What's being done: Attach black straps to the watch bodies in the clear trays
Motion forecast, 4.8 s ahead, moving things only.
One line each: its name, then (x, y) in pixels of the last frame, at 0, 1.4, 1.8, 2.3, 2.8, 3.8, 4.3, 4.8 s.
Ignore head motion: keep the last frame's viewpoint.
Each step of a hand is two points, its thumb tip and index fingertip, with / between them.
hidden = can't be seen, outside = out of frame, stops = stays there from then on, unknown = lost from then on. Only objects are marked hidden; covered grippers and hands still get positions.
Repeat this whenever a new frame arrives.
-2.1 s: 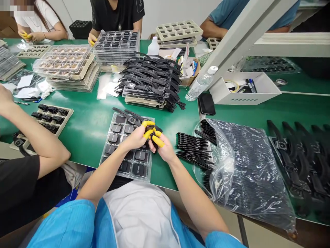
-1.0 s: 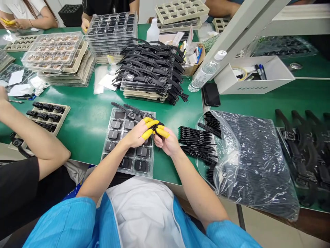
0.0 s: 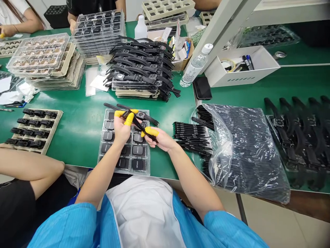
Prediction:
black watch: (128, 116) (147, 128) (148, 128) (148, 124) (125, 116) (112, 114) stops
pair of black straps: hidden hidden hidden hidden hidden (185, 122) (198, 116) (150, 136)
left hand: (132, 113)/(126, 114) (142, 129)/(153, 121) (146, 131)/(153, 122) (145, 128)/(151, 116) (113, 116)/(117, 117) (139, 131)/(137, 130) (141, 128)/(140, 128) (143, 128)/(148, 120)
right hand: (144, 129)/(145, 135) (147, 128)/(150, 131) (147, 128)/(151, 130) (149, 126)/(150, 128) (156, 126)/(157, 124) (181, 122)/(181, 122) (191, 112)/(193, 113) (148, 128)/(147, 130)

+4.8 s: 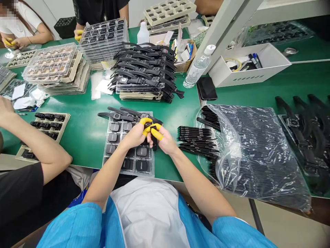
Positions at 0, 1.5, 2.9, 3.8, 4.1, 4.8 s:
black watch: (150, 127) (145, 125) (152, 129) (152, 129) (149, 120) (143, 128)
pair of black straps: (154, 138) (159, 139) (157, 133) (155, 137) (157, 122) (153, 131)
left hand: (147, 130)/(152, 122) (149, 126)/(148, 122) (147, 130)/(156, 122) (150, 131)/(157, 124) (144, 125)/(150, 116) (132, 122)/(134, 124)

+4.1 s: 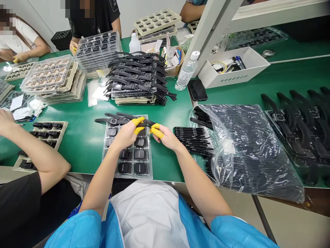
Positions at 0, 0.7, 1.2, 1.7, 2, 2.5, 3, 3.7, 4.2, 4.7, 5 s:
black watch: (144, 123) (139, 131) (132, 128) stops
black watch: hidden hidden (124, 133) (126, 129) (149, 130) (148, 133) (149, 133) (148, 131) (115, 120) (95, 141) (101, 147)
pair of black straps: (151, 125) (149, 133) (151, 135) (151, 135) hidden hidden hidden hidden hidden hidden hidden
pair of black straps: hidden hidden (181, 128) (166, 133) (152, 139) (151, 138) (152, 137) (152, 137) (135, 131) (104, 155) (109, 162)
left hand: (140, 128)/(145, 119) (129, 126)/(130, 128) (125, 135)/(123, 133) (130, 130)/(128, 129) (146, 132)/(152, 125) (145, 133)/(153, 127) (148, 136)/(153, 132) (147, 135)/(151, 128) (121, 115)/(122, 117) (83, 130)/(88, 135) (103, 142)/(103, 145)
right hand: (150, 130)/(150, 133) (153, 133)/(152, 133) (175, 127)/(178, 127) unknown

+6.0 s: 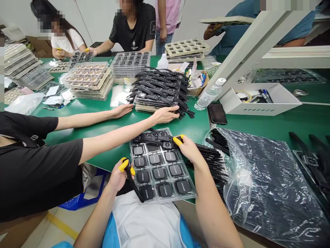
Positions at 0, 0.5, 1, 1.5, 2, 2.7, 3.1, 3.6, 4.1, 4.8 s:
clear plastic tray of watch bodies: (161, 165) (161, 166) (161, 165) (161, 165) (160, 165) (157, 160) (154, 155) (148, 146) stops
black watch: (167, 145) (167, 144) (168, 144) (168, 143) (168, 143) (167, 142) (165, 139) (163, 135) hidden hidden
black watch: (126, 164) (126, 164) (128, 163) (129, 161) (132, 162) (137, 153) (137, 135) (138, 124) (162, 127) (164, 136)
pair of black straps: (135, 186) (135, 186) (136, 183) (137, 182) (139, 182) (146, 170) (142, 151) (141, 138) (167, 137) (168, 144)
left hand: (128, 163)/(129, 165) (170, 96)/(169, 101) (129, 163)/(129, 165) (130, 160)/(130, 161) (132, 160)/(133, 162) (136, 149)/(134, 149) (139, 129)/(136, 132) (137, 119)/(135, 120) (107, 122)/(112, 121) (107, 125)/(111, 120)
right hand: (175, 142)/(173, 140) (174, 139)/(172, 140) (175, 140)/(174, 140) (175, 138)/(173, 139) (174, 137)/(174, 139) (175, 135)/(174, 137) (173, 134)/(173, 136) (176, 133)/(176, 135) (167, 136)/(165, 140) (164, 137)/(165, 142)

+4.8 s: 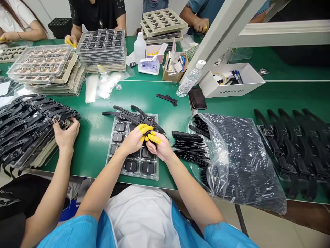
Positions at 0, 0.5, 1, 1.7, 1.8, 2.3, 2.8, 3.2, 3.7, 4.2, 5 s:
black watch: (148, 134) (149, 136) (143, 128) (135, 128) (134, 128) (134, 128) (134, 128) (134, 128) (135, 128) (135, 126) (137, 122)
black watch: hidden hidden hidden hidden hidden (118, 135) (136, 154) (134, 162) (134, 163) (131, 155) (151, 131)
pair of black straps: (153, 140) (153, 140) (152, 134) (146, 132) (146, 132) hidden hidden hidden hidden hidden hidden
pair of black straps: hidden hidden hidden hidden hidden (176, 133) (181, 126) (165, 130) (168, 124) (168, 127) (155, 143)
left hand: (82, 130)/(87, 122) (75, 124)/(85, 126) (140, 131)/(142, 126) (125, 122)/(124, 121) (121, 125)/(119, 125) (119, 128)/(118, 128) (137, 154)/(138, 149) (135, 162)/(136, 157) (136, 163)/(137, 158) (133, 156)/(134, 151) (145, 134)/(155, 127)
right hand: (148, 135)/(149, 139) (148, 133)/(151, 139) (148, 137)/(148, 136) (152, 132)/(152, 128) (155, 131)/(155, 128) (173, 135)/(175, 132) (175, 125)/(176, 122) (160, 130)/(161, 129) (165, 123)/(164, 122) (165, 125)/(161, 124) (151, 136)/(149, 137)

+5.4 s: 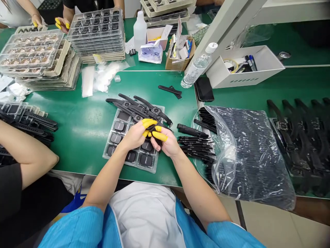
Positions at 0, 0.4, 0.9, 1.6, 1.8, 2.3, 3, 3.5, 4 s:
black watch: (152, 128) (153, 130) (148, 128) (152, 129) (152, 130) (153, 131) (151, 131) (128, 122) (131, 119)
pair of black straps: (158, 139) (158, 137) (161, 137) (158, 137) (158, 138) (157, 136) (155, 138) (139, 128) (138, 123)
left hand: (145, 130)/(157, 122) (149, 132)/(157, 124) (151, 131)/(153, 122) (148, 129)/(154, 120) (145, 132)/(158, 124) (148, 132)/(158, 123) (152, 134)/(158, 122) (118, 118)/(123, 120) (116, 111)/(116, 112)
right hand: (152, 131)/(151, 134) (155, 131)/(156, 134) (156, 128)/(155, 131) (151, 132)/(152, 134) (150, 134)/(153, 137) (153, 131)/(155, 133) (153, 133)/(156, 133) (167, 128)/(169, 122) (178, 130)/(180, 125)

